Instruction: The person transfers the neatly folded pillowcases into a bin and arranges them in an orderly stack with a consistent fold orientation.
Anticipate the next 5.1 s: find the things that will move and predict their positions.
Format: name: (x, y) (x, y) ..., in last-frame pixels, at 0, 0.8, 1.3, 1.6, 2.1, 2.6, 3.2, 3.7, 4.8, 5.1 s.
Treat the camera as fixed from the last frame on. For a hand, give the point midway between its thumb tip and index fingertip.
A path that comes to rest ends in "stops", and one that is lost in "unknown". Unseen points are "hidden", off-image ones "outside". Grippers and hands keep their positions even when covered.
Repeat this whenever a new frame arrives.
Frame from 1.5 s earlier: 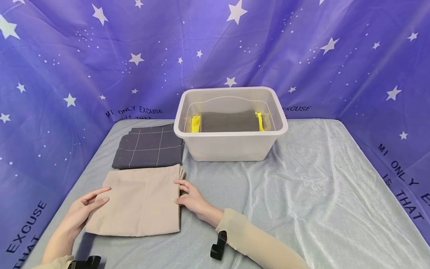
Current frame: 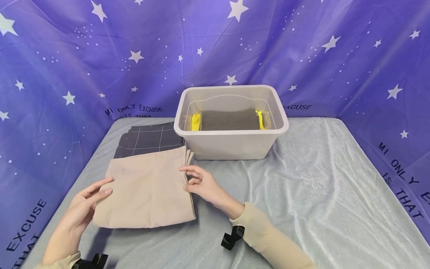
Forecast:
folded beige pillowcase: (146, 189) (157, 185) (165, 180) (169, 175) (178, 166) (191, 154) (210, 141) (221, 136) (230, 118) (232, 113)
left hand: (113, 186) (120, 181) (124, 177) (128, 173) (138, 161) (153, 150) (176, 132) (188, 124) (198, 107) (199, 103)
right hand: (184, 179) (195, 172) (205, 165) (212, 161) (223, 150) (235, 139) (252, 127) (261, 118) (268, 100) (269, 96)

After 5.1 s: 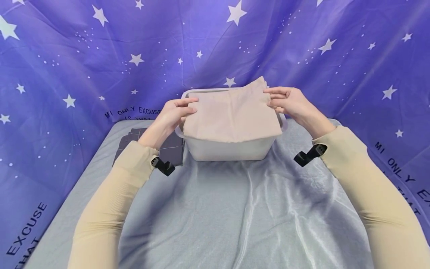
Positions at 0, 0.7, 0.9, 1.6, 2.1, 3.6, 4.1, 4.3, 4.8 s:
folded beige pillowcase: (232, 114) (232, 107) (232, 107) (232, 109) (231, 111) (227, 122) stops
left hand: (200, 105) (199, 99) (199, 100) (201, 102) (201, 103) (193, 102) (189, 105) (186, 108) (175, 115)
right hand: (268, 97) (269, 92) (269, 92) (269, 95) (267, 98) (257, 105) (251, 109) (249, 111) (243, 120)

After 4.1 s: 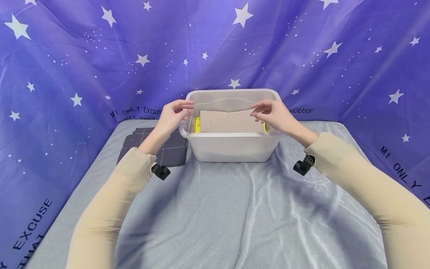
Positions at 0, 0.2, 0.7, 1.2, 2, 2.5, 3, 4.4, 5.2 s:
left hand: (194, 106) (191, 108) (180, 115) (168, 124) (155, 138) (145, 145) (136, 149) (128, 147) (125, 147)
right hand: (255, 111) (253, 113) (248, 121) (236, 135) (220, 153) (209, 163) (201, 168) (185, 158) (183, 152)

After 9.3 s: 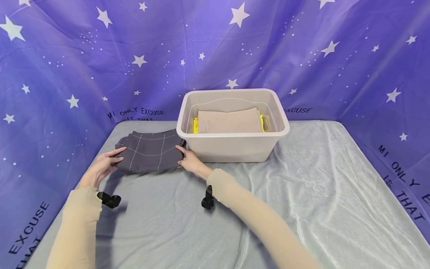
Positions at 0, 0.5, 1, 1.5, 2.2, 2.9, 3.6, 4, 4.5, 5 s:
folded dark gray checked pillowcase: (149, 152) (147, 158) (140, 159) (130, 157) (131, 146) (161, 132) (191, 122) (204, 117) (218, 113) (228, 111)
left hand: (127, 152) (124, 157) (112, 163) (99, 164) (94, 156) (125, 137) (159, 122) (172, 117) (187, 111) (196, 108)
right hand: (179, 154) (178, 157) (176, 156) (170, 153) (176, 142) (204, 132) (235, 125) (247, 122) (261, 118) (268, 114)

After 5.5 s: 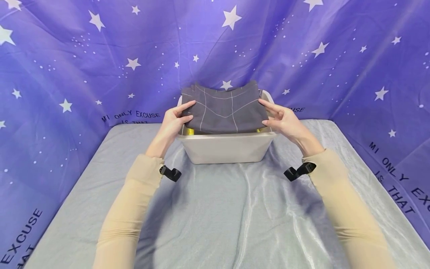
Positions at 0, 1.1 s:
folded dark gray checked pillowcase: (226, 111) (225, 122)

